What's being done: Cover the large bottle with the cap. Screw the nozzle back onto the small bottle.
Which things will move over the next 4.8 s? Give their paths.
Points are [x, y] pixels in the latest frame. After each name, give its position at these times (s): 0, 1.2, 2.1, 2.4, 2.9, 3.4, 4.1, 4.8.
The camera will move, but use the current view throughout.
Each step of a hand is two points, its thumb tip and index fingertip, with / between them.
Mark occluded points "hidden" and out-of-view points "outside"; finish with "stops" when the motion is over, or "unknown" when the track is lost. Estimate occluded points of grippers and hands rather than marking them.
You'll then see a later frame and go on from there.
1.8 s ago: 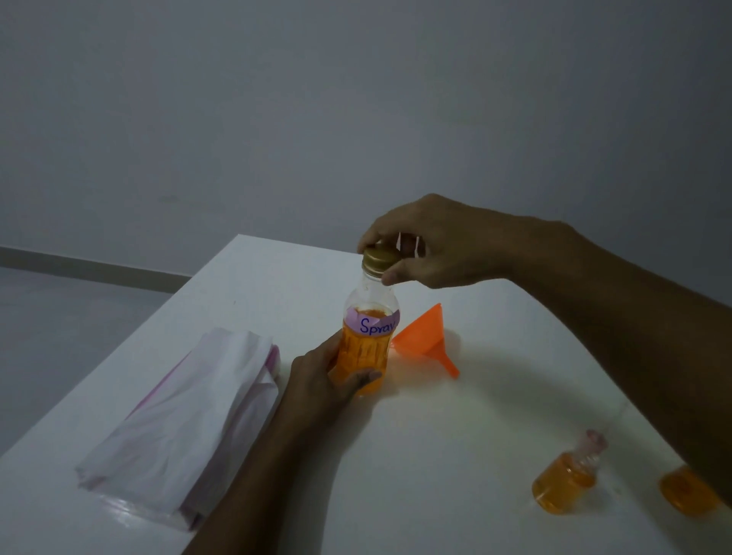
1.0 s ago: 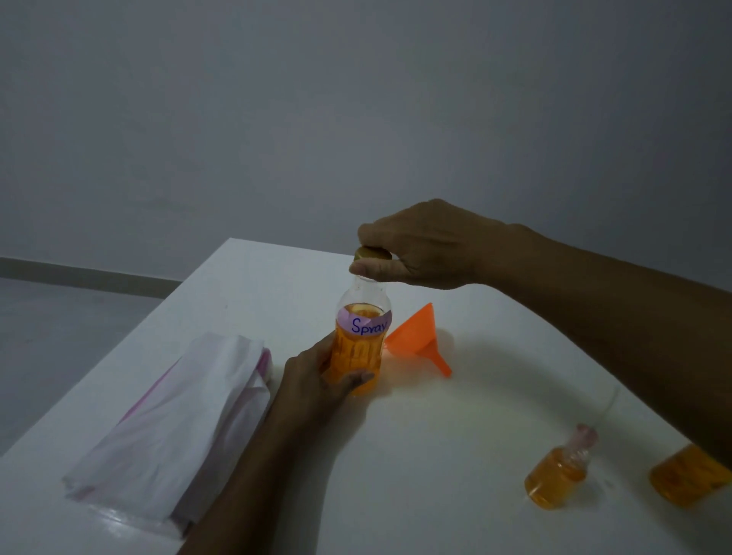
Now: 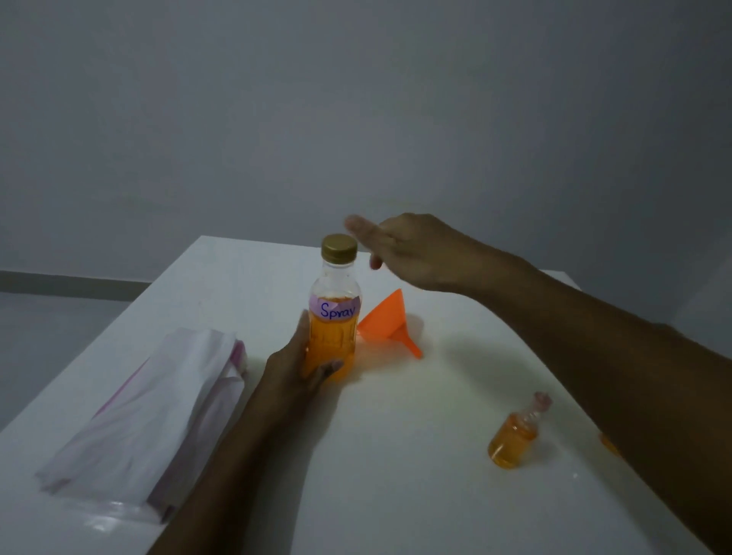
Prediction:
short small bottle of orange liquid: [512, 441] [510, 418] [490, 418] [500, 425] [502, 425] [499, 425] [505, 440] [499, 425]
pink spray nozzle: [541, 403] [568, 396] [565, 401] [549, 414] [555, 415] [558, 416] [560, 436] [563, 420]
clear plastic nozzle cap: hidden hidden hidden hidden hidden [570, 413] [576, 433] [501, 387]
left hand: [345, 356]/[316, 308] [524, 434]/[506, 401] [512, 431]/[494, 390] [517, 442]/[508, 400] [521, 444]/[510, 400] [520, 444]/[512, 403] [529, 462]/[523, 419] [522, 451]/[509, 407]
right hand: [348, 219]/[376, 269] [556, 391]/[567, 395] [552, 413]/[546, 380] [533, 424]/[535, 409] [547, 421]/[551, 404] [555, 423]/[552, 399] [548, 440]/[553, 440] [542, 413]/[557, 444]

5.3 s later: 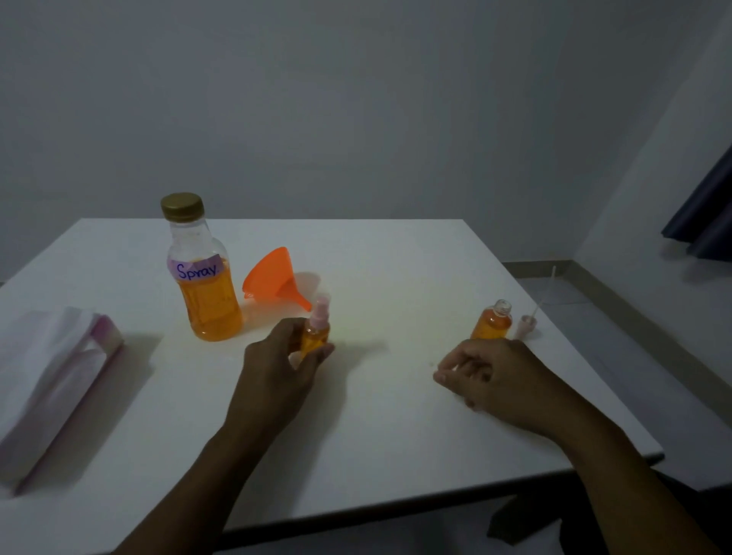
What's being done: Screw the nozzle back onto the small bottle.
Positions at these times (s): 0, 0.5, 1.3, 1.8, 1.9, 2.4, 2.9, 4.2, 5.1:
short small bottle of orange liquid: [315, 340] [287, 348] stops
pink spray nozzle: [319, 315] [283, 318] stops
taller small printed bottle of orange liquid: [492, 325] [492, 325] [487, 324] [408, 341] [396, 342] [402, 355] [409, 363] [411, 357] [407, 342]
pale whitish spray nozzle: [525, 326] [525, 326] [530, 317] [520, 304] [519, 304] [464, 321] [460, 336] [454, 335] [447, 319]
clear plastic nozzle cap: hidden hidden hidden hidden hidden hidden hidden [472, 325] [462, 310]
clear plastic nozzle cap: [321, 302] [282, 307] stops
left hand: [332, 349]/[317, 327] [322, 330]/[270, 271] [499, 336]/[485, 311] [420, 359]/[405, 319] [412, 358]/[397, 318] [420, 373]/[406, 329] [424, 382]/[415, 337] [427, 376]/[421, 333] [419, 363]/[406, 319]
right hand: [437, 378]/[443, 376] [510, 400]/[511, 398] [515, 316]/[528, 319] [510, 308]/[497, 292] [509, 308]/[496, 292] [451, 337]/[444, 310] [428, 338]/[453, 345] [443, 349]/[444, 320] [434, 320]/[435, 312]

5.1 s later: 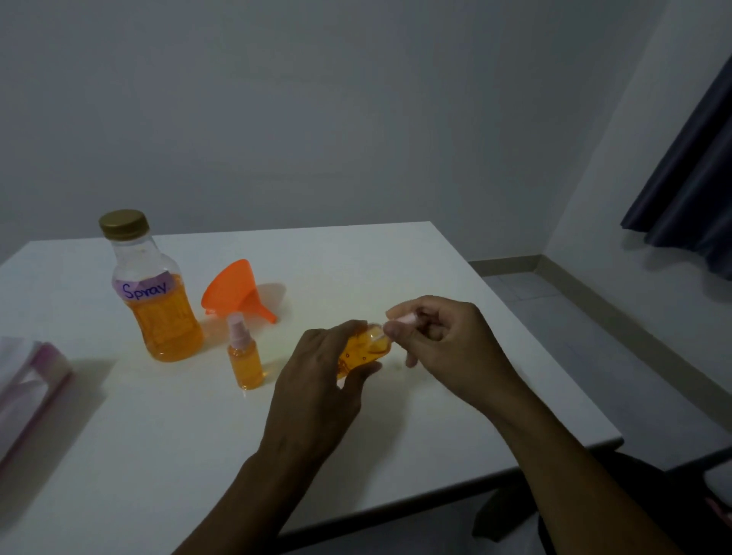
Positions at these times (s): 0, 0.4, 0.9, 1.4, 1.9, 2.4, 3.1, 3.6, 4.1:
taller small printed bottle of orange liquid: [363, 349] [354, 351] [354, 362] [355, 370] [347, 355] [350, 358] [340, 355] [339, 366] [336, 373]
pale whitish spray nozzle: [403, 323] [389, 324] [383, 332] [375, 338] [357, 320] [356, 321] [347, 316] [344, 338] [344, 340]
clear plastic nozzle cap: [417, 314] [413, 308] [450, 335] [445, 343] [446, 345] [447, 344] [449, 342] [454, 337] [422, 312]
left hand: [379, 370]/[364, 326] [378, 370]/[358, 324] [383, 376]/[353, 338] [369, 372]/[380, 323] [384, 362]/[335, 288] [375, 354]/[349, 303] [358, 337]/[348, 292] [359, 348]/[361, 324] [363, 360]/[349, 354]
right hand: [391, 325]/[393, 316] [416, 295]/[408, 292] [436, 332]/[438, 328] [428, 349]/[431, 341] [431, 350]/[432, 341] [431, 350]/[433, 340] [435, 349]/[435, 342] [440, 342]/[439, 335] [410, 318]/[409, 294]

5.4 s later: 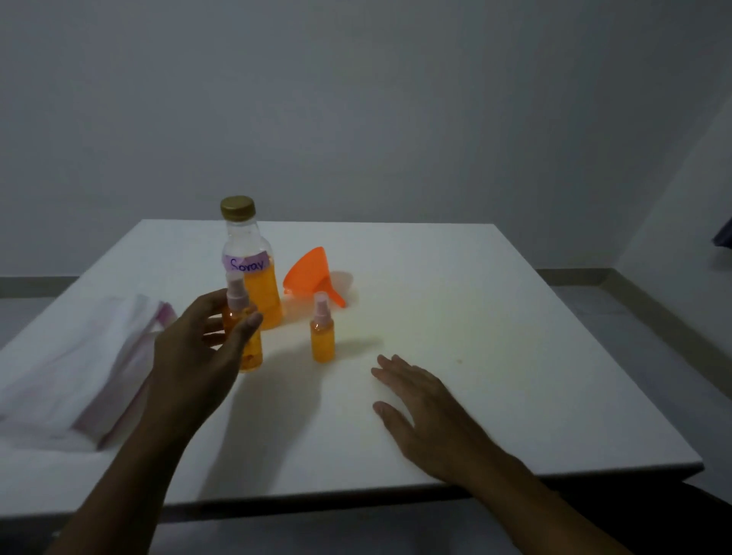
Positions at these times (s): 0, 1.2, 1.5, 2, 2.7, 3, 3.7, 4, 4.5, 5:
short small bottle of orange liquid: [323, 341] [321, 341] [357, 348] [374, 356] [376, 353] [367, 350] [377, 348] [377, 350] [388, 355] [315, 364]
pink spray nozzle: [321, 311] [322, 311] [382, 322] [393, 338] [388, 319] [377, 323] [391, 329] [401, 333] [402, 339] [321, 332]
taller small printed bottle of orange liquid: [244, 338] [226, 326] stops
pale whitish spray nozzle: [237, 294] [215, 292] stops
clear plastic nozzle cap: [234, 281] [212, 283] stops
clear plastic nozzle cap: [321, 301] [322, 301] [391, 314] [409, 327] [476, 390] [493, 366] [457, 320] [424, 318] [411, 330] [324, 321]
left hand: [258, 316]/[241, 290] [347, 336]/[328, 313] [382, 353]/[376, 312] [395, 362]/[393, 310] [398, 346]/[396, 296] [389, 332]/[390, 304] [404, 351]/[391, 338] [401, 357]/[399, 337] [405, 359]/[407, 343] [336, 349]/[329, 329]
right hand: [377, 403]/[371, 364] [386, 354]/[379, 330] [375, 326]/[383, 301] [399, 321]/[393, 324] [456, 397]/[456, 382] [472, 374]/[472, 357] [441, 326]/[441, 300] [423, 330]/[420, 303] [412, 338]/[407, 309] [385, 372]/[384, 338]

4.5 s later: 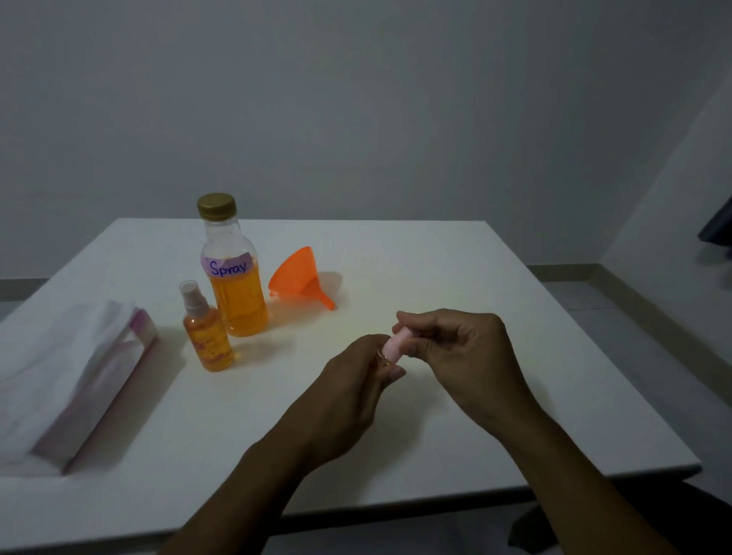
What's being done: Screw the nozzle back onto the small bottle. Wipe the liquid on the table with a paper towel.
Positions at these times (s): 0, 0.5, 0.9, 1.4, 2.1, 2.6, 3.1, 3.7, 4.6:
short small bottle of orange liquid: [381, 362] [304, 372] [219, 381] [212, 385] stops
pink spray nozzle: [396, 346] [310, 339] [205, 349] [200, 353] stops
clear plastic nozzle cap: [405, 335] [313, 328] [200, 340] [195, 343] stops
white paper towel: [62, 373] [62, 373] [62, 373] [51, 367] [74, 326] [305, 363] [404, 391] [324, 376] [392, 336]
left hand: [399, 366]/[401, 349] [325, 358]/[318, 336] [238, 375]/[213, 352] [96, 354]/[90, 342] [19, 353]/[21, 383] [263, 335]/[293, 319] [383, 389]/[373, 410] [296, 407]/[285, 379] [304, 393]/[294, 355]
right hand: [406, 344]/[400, 314] [378, 379]/[376, 343] [359, 408]/[355, 366] [360, 410]/[354, 369] [359, 410]/[353, 369] [373, 363]/[366, 333] [404, 342]/[416, 300] [310, 382]/[311, 337] [392, 349]/[383, 318]

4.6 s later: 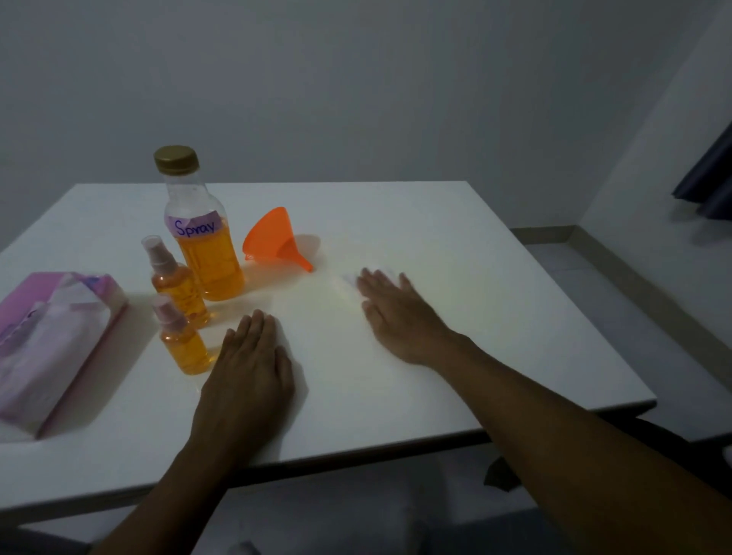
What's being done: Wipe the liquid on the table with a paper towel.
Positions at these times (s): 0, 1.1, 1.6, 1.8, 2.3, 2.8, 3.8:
white paper towel: [372, 298] [464, 308] [358, 354] [482, 317] [343, 287] [544, 315] [660, 335]
left hand: [281, 351]/[270, 316] [281, 352]/[267, 319] [284, 352]/[271, 316] [282, 356]/[268, 320] [287, 353]/[274, 317] [285, 354]/[270, 319] [487, 357]/[487, 318]
right hand: [370, 307]/[361, 278] [465, 311]/[455, 280] [379, 369]/[355, 334] [494, 320]/[478, 289] [345, 301]/[342, 268] [535, 316]/[539, 287] [702, 340]/[677, 338]

